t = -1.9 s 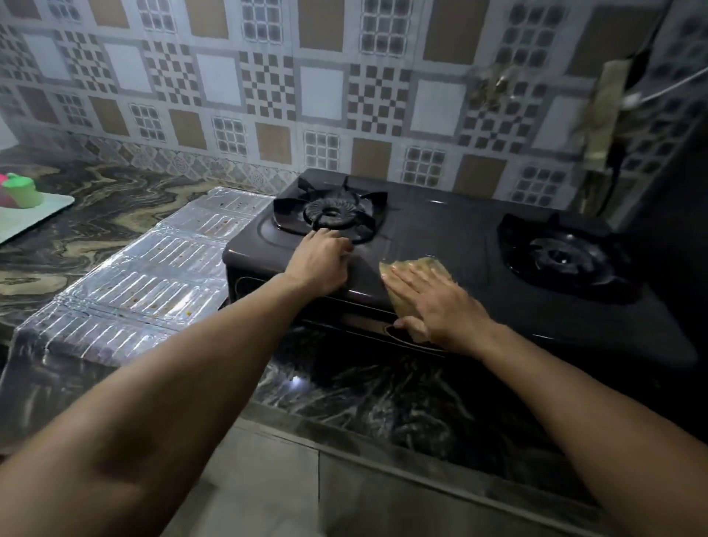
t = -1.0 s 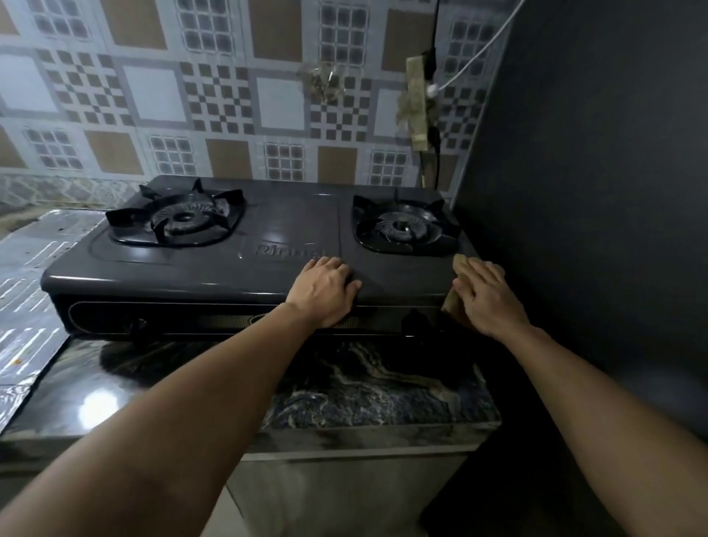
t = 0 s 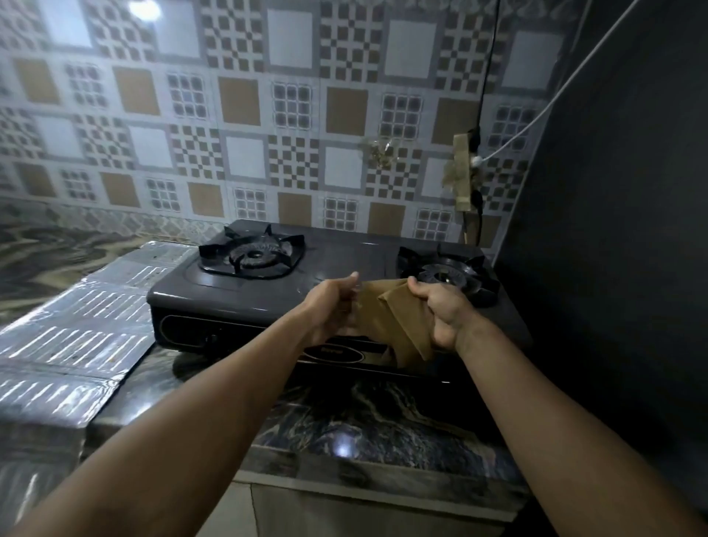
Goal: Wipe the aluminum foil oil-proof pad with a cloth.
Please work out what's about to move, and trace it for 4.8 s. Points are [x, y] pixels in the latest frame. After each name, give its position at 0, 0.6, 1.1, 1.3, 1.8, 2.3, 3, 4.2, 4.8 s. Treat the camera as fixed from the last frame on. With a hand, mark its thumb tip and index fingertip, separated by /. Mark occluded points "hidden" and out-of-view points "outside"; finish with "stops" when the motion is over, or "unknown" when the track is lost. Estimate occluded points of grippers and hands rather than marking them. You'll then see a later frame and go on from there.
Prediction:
brown cloth: [394, 318] [240, 302] [137, 272] [108, 283] [53, 294] [20, 285] [15, 288] [12, 285] outside
left hand: [362, 279]/[366, 297] [212, 277]/[215, 279] [125, 266]/[132, 279] [72, 277]/[77, 275] [3, 284]/outside [28, 273]/[17, 264] outside outside outside
right hand: [406, 280]/[390, 295] [270, 302]/[267, 294] [160, 259]/[153, 252] [134, 258]/[124, 251] [75, 256]/[47, 249] [53, 247]/[37, 241] outside/[21, 278] outside [20, 250]/[48, 240]

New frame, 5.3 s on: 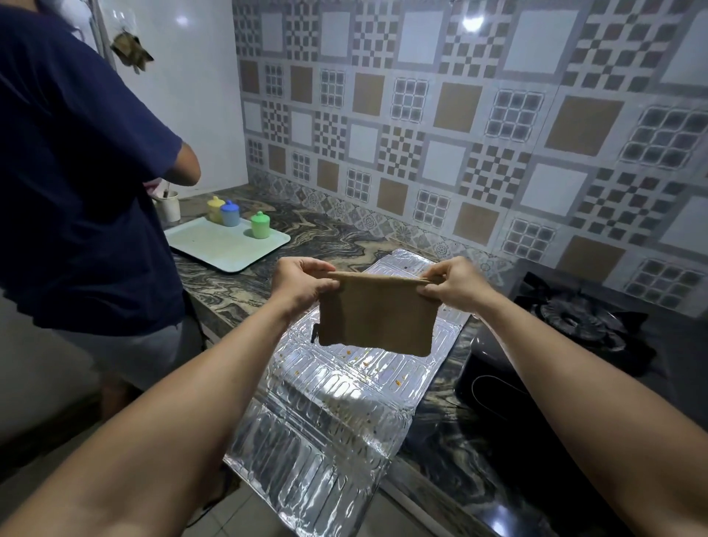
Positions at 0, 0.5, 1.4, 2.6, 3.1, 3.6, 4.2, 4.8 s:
brown cloth: [376, 313] [384, 287] [390, 283] [366, 338] [346, 392] [331, 402] [341, 402] [359, 425]
aluminum foil oil-proof pad: [352, 382] [352, 382] [352, 382] [368, 345] [362, 355] [364, 358] [372, 353] [374, 352]
left hand: [341, 288]/[336, 272] [339, 252]/[336, 248] [385, 262]/[385, 259] [252, 434]/[256, 442] [177, 433]/[243, 419] [204, 454]/[266, 418] [239, 439]/[286, 418] [261, 440]/[291, 434]
right hand: [417, 290]/[417, 281] [420, 250]/[421, 263] [411, 273]/[393, 268] [374, 341]/[362, 344] [356, 404]/[341, 386] [341, 420]/[320, 393] [352, 423]/[330, 398] [384, 445]/[352, 421]

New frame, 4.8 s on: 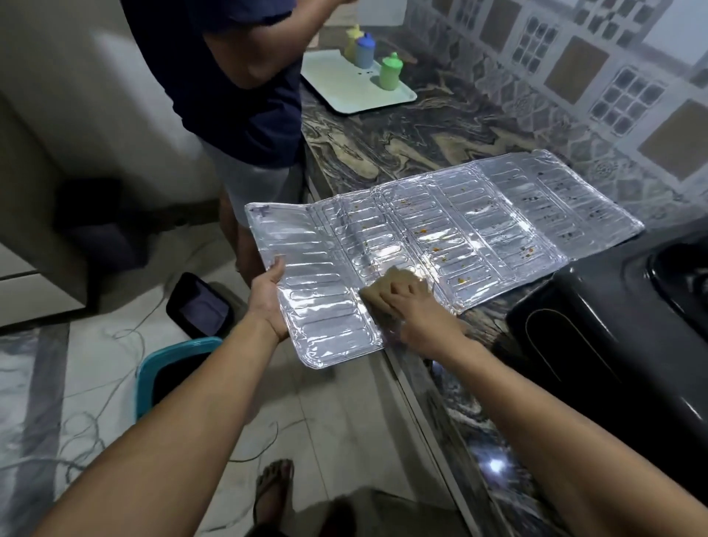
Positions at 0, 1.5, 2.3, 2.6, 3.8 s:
brown cloth: [386, 293] [371, 299] [393, 243] [401, 211] [295, 248]
left hand: [292, 257]/[319, 266] [287, 260]/[330, 261] [247, 240]/[311, 246] [254, 224]/[308, 233] [249, 224]/[298, 234]
right hand: [400, 321]/[381, 287] [390, 315]/[363, 297] [411, 243]/[400, 219] [413, 213]/[409, 191] [301, 277]/[282, 251]

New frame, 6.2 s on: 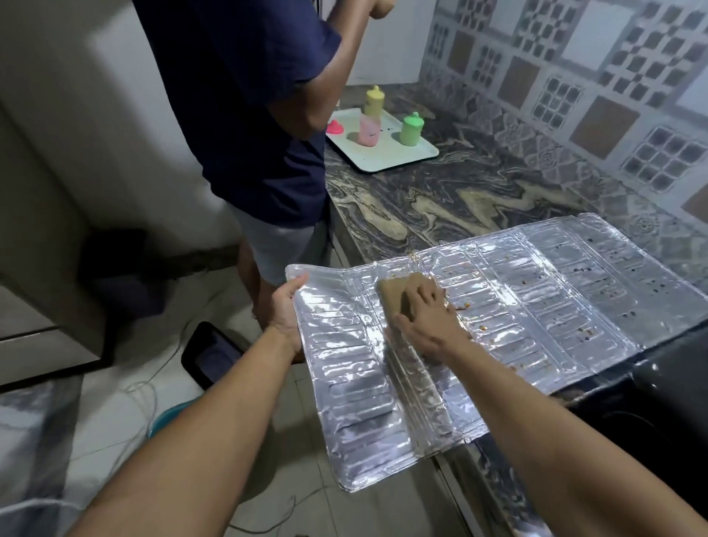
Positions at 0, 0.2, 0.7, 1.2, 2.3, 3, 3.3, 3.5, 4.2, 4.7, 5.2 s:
brown cloth: [403, 297] [401, 288] [358, 274] [355, 287] [316, 267] [312, 298] [347, 380] [413, 319] [438, 350] [451, 334] [499, 328]
aluminum foil oil-proof pad: [492, 321] [476, 316] [463, 307] [465, 307] [464, 304] [463, 309] [471, 315] [476, 310] [469, 327] [470, 318] [456, 319]
left hand: [310, 275]/[331, 280] [306, 278]/[331, 286] [307, 277]/[331, 284] [298, 264]/[327, 275] [292, 262]/[327, 268] [283, 262]/[325, 273] [283, 250]/[321, 277] [294, 256]/[292, 288] [407, 299]/[404, 279] [405, 294]/[389, 264] [416, 305]/[388, 261]
right hand: [394, 312]/[408, 283] [381, 302]/[400, 270] [367, 278]/[355, 263] [354, 287]/[344, 273] [325, 279]/[310, 259] [319, 319]/[298, 300] [362, 372]/[346, 371] [433, 301]/[420, 299] [433, 367]/[438, 356] [438, 337]/[445, 310] [469, 317]/[493, 302]

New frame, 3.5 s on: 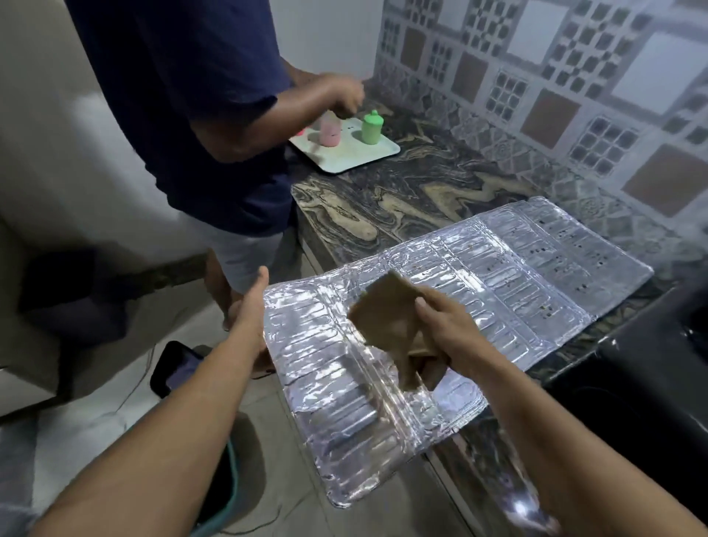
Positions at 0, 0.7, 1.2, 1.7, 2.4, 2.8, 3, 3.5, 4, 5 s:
brown cloth: [395, 321] [419, 350] [431, 333] [476, 323] [429, 304] [433, 277] [412, 277] [420, 243] [435, 251] [444, 311]
aluminum foil oil-proof pad: [454, 304] [449, 323] [449, 314] [435, 316] [452, 305] [461, 303] [465, 302] [469, 303] [462, 301] [441, 307]
left hand: [267, 267]/[267, 299] [386, 301]/[381, 280] [383, 295]/[365, 265] [395, 305]/[363, 263] [397, 310]/[363, 262] [397, 309]/[363, 260] [395, 310]/[362, 261] [397, 310]/[362, 262] [397, 308]/[361, 260] [390, 310]/[387, 245]
right hand: [413, 302]/[400, 301] [418, 367]/[421, 354] [420, 337]/[424, 308] [448, 312]/[468, 295] [408, 304]/[412, 279] [418, 271]/[415, 257] [397, 277]/[391, 259] [425, 238]/[420, 227] [428, 242]/[435, 226] [426, 294]/[443, 274]

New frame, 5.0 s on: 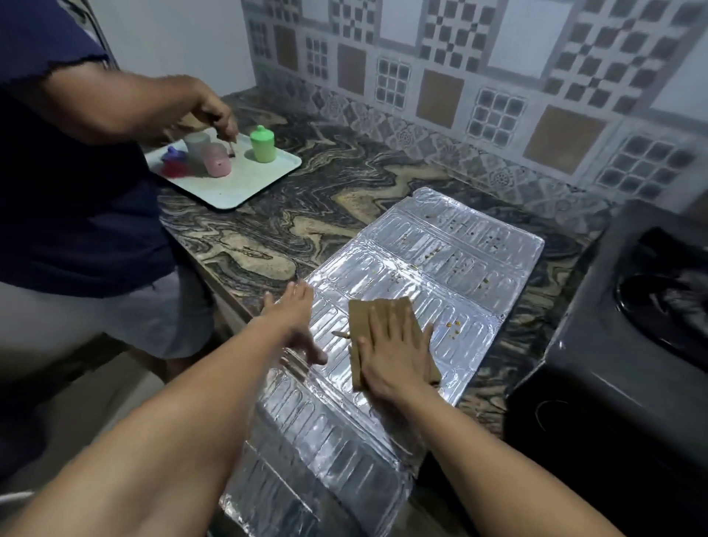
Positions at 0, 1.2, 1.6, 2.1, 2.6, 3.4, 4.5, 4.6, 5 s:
brown cloth: [387, 338] [388, 306] [363, 282] [356, 295] [401, 319] [360, 290] [405, 333] [401, 340] [454, 336]
aluminum foil oil-proof pad: [382, 338] [388, 338] [395, 331] [388, 335] [383, 339] [395, 330] [381, 350] stops
left hand: [328, 360]/[307, 282] [327, 364]/[308, 285] [327, 362]/[307, 283] [326, 361]/[304, 282] [326, 361]/[303, 283] [326, 363]/[305, 284] [326, 307]/[323, 280] [335, 311]/[330, 272] [356, 337]/[325, 277]
right hand: [361, 331]/[375, 300] [362, 300]/[377, 271] [340, 279]/[345, 255] [339, 296]/[334, 274] [450, 282]/[451, 265] [333, 300]/[334, 270] [363, 334]/[387, 300] [358, 343]/[384, 308] [419, 321]/[457, 303]

